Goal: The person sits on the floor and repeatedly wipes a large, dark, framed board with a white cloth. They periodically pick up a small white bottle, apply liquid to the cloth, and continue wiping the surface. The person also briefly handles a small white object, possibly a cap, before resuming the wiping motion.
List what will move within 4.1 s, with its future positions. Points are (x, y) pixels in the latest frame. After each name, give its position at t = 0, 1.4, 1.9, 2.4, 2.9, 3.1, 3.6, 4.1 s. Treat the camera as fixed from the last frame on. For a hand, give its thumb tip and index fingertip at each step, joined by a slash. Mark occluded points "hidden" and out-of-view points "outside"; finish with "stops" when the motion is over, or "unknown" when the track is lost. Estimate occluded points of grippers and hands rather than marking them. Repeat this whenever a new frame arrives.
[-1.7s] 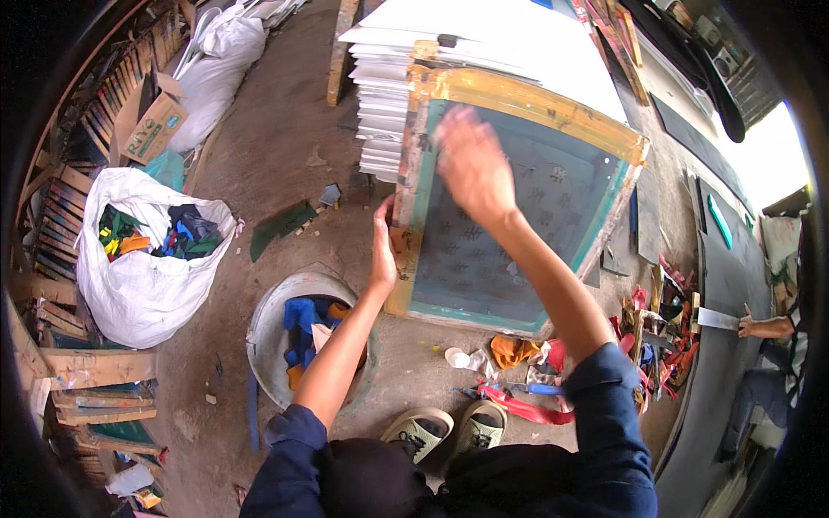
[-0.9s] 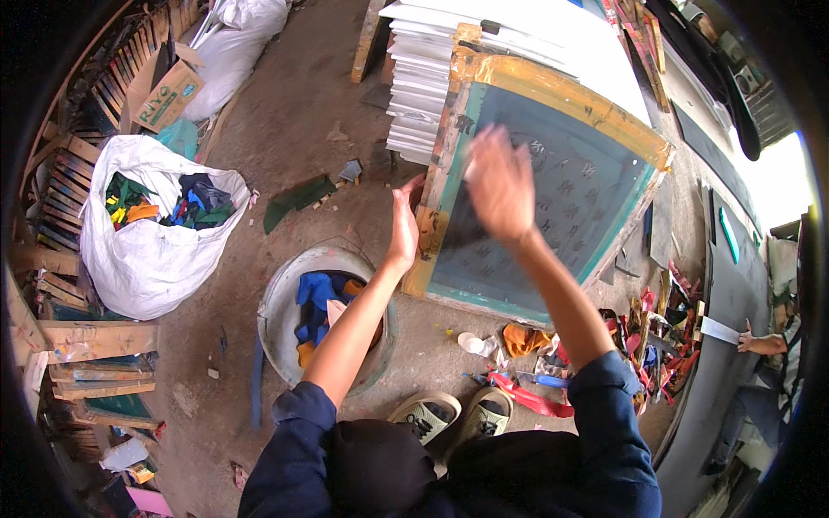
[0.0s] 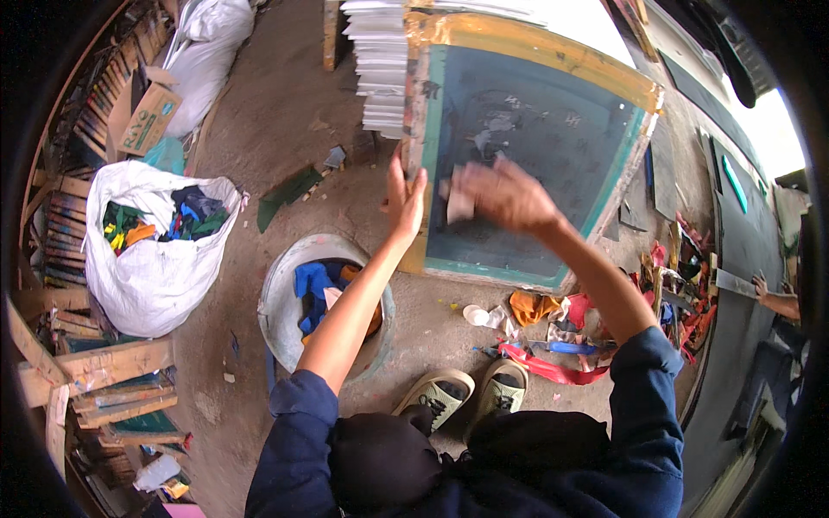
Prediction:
small stained white cloth: (460, 201) (572, 156) (619, 133) (600, 97) (599, 91) (598, 91) (586, 88) (464, 207)
left hand: (422, 169)/(398, 146) (424, 175)/(385, 147) (435, 177)/(397, 148) (427, 161)/(393, 139) (435, 43)/(423, 42) (463, 71)/(454, 69) (448, 71)/(446, 70) (421, 129)/(404, 118)
right hand: (483, 201)/(455, 183) (561, 193)/(585, 161) (594, 159)/(629, 139) (599, 135)/(612, 102) (593, 128)/(605, 95) (592, 128)/(604, 96) (582, 127)/(594, 93) (493, 225)/(470, 203)

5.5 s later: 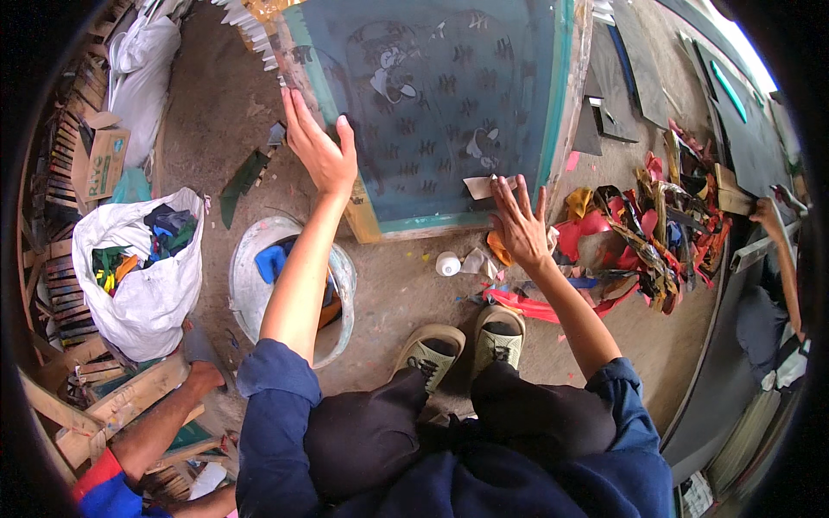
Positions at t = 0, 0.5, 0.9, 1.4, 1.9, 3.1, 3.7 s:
small stained white cloth: (482, 188) (466, 194) (423, 117) (435, 174) outside (460, 223) (405, 205)
right hand: (495, 218)/(490, 184) (472, 227)/(470, 190) (444, 157)/(429, 107) (467, 184)/(429, 170) (448, 9)/outside (487, 234)/(459, 224) (435, 203)/(404, 200)

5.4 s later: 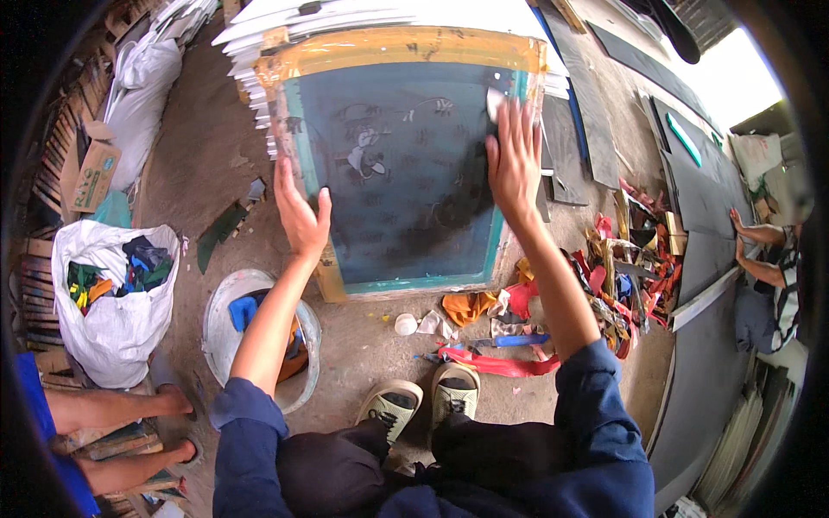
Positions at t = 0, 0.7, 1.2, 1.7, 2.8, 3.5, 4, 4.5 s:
small stained white cloth: (496, 104) (438, 240) (401, 391) (364, 406) (459, 295) (408, 318) (397, 340) (408, 355)
small white plastic bottle: (405, 324) (405, 324) (405, 324) (405, 324) (409, 315) (326, 350) (307, 352) (339, 369)
left hand: (325, 187)/(285, 160) (375, 285)/(351, 235) (365, 412)/(359, 387) (351, 393)/(340, 362) (414, 324)/(407, 303) (366, 361)/(335, 310) (355, 348)/(333, 323) (377, 359)/(374, 336)
right hand: (488, 139)/(500, 105) (451, 251)/(441, 237) (446, 386)/(442, 367) (377, 438)/(366, 405) (458, 304)/(455, 290) (411, 313)/(408, 291) (397, 353)/(401, 328) (403, 376)/(405, 359)

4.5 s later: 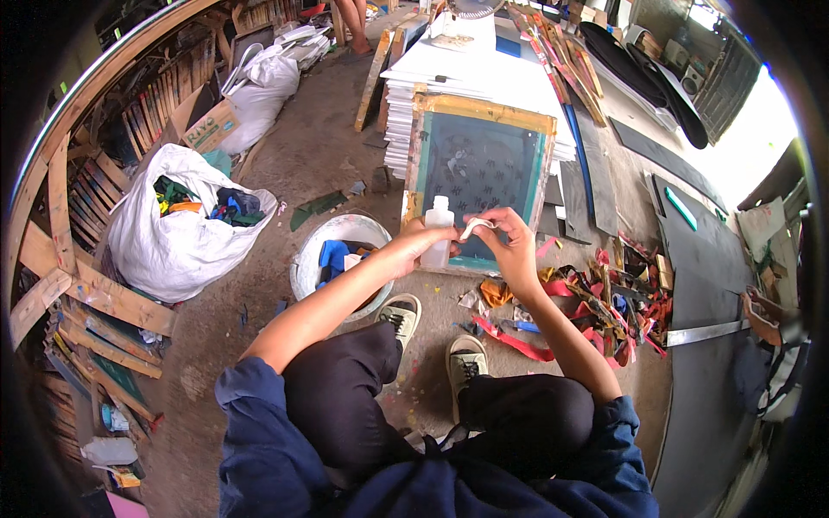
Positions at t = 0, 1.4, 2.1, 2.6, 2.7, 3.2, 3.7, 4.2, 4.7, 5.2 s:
small stained white cloth: (477, 227) (469, 254) (474, 268) (468, 294) (481, 261) (466, 154) (454, 157) (442, 154) (433, 153) (458, 164)
small white plastic bottle: (438, 228) (451, 251) (441, 261) (449, 296) (444, 291) stops
left hand: (457, 233)/(455, 229) (447, 263)/(440, 248) (449, 275)/(444, 257) (447, 307)/(452, 286) (443, 297)/(449, 275) (431, 215)/(419, 188) (424, 214)/(415, 182) (415, 210)/(405, 171) (416, 213)/(406, 172) (421, 233)/(408, 177)
right hand: (475, 229)/(478, 218) (467, 251)/(463, 248) (476, 267)/(469, 264) (471, 290)/(467, 288) (484, 260)/(479, 256) (466, 182)/(463, 157) (461, 187)/(456, 158) (455, 182)/(445, 154) (447, 173)/(438, 149) (473, 189)/(461, 165)

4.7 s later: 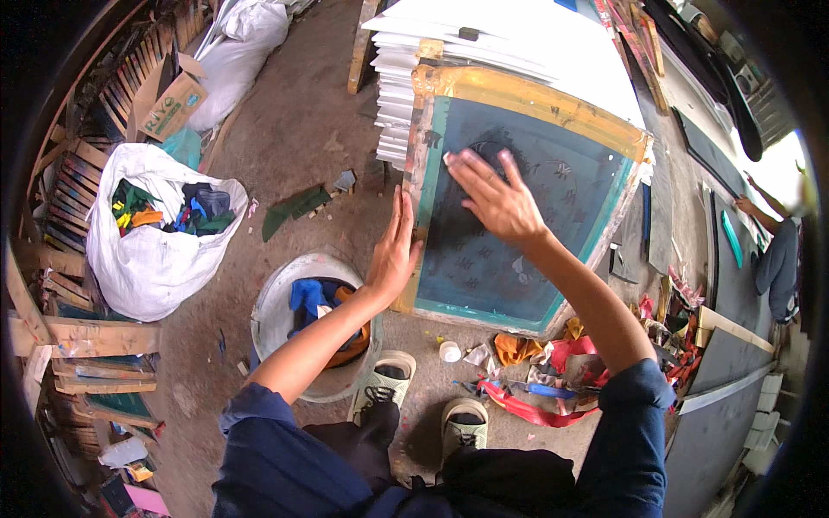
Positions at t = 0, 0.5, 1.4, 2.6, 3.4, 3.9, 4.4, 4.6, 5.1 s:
small stained white cloth: (451, 159) (489, 177) (558, 125) (452, 168) (466, 212) (493, 187) (511, 161) (470, 207) (462, 237)
left hand: (419, 245)/(404, 192) (426, 269)/(409, 197) (421, 267)/(405, 197) (420, 270)/(409, 201) (424, 274)/(410, 203) (426, 274)/(407, 203) unknown
right hand: (471, 192)/(459, 155) (507, 216)/(494, 182) (524, 179)/(534, 139) (473, 212)/(451, 189) (491, 240)/(471, 216) (505, 234)/(480, 216) (519, 211)/(500, 186) (497, 226)/(480, 201) (486, 237)/(462, 219)

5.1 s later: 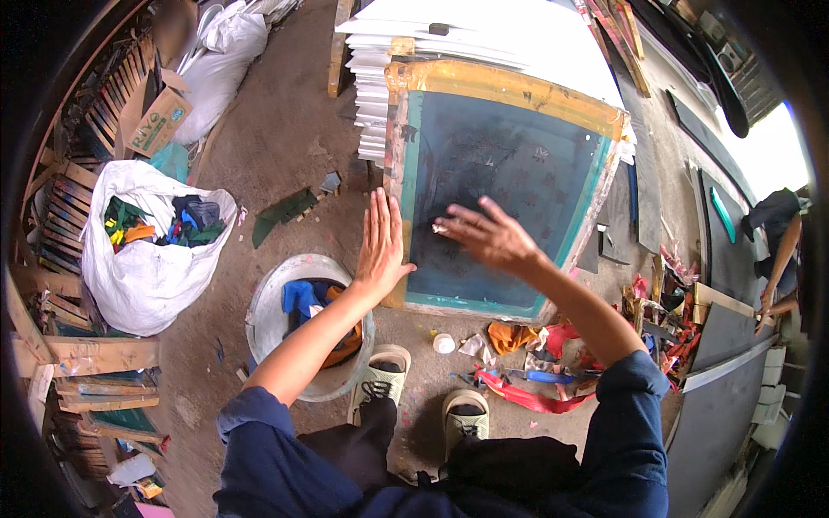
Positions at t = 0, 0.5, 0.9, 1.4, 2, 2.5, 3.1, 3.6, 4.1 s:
small stained white cloth: (442, 227) (479, 174) (475, 195) (473, 184) (468, 194) (464, 271) (486, 291) hidden hidden
right hand: (465, 226)/(440, 209) (493, 218)/(473, 193) (491, 222)/(472, 198) (487, 223)/(471, 196) (487, 220)/(471, 190) (473, 290)/(469, 261) (490, 280)/(483, 271) (336, 303)/(328, 295) (340, 296)/(338, 292)

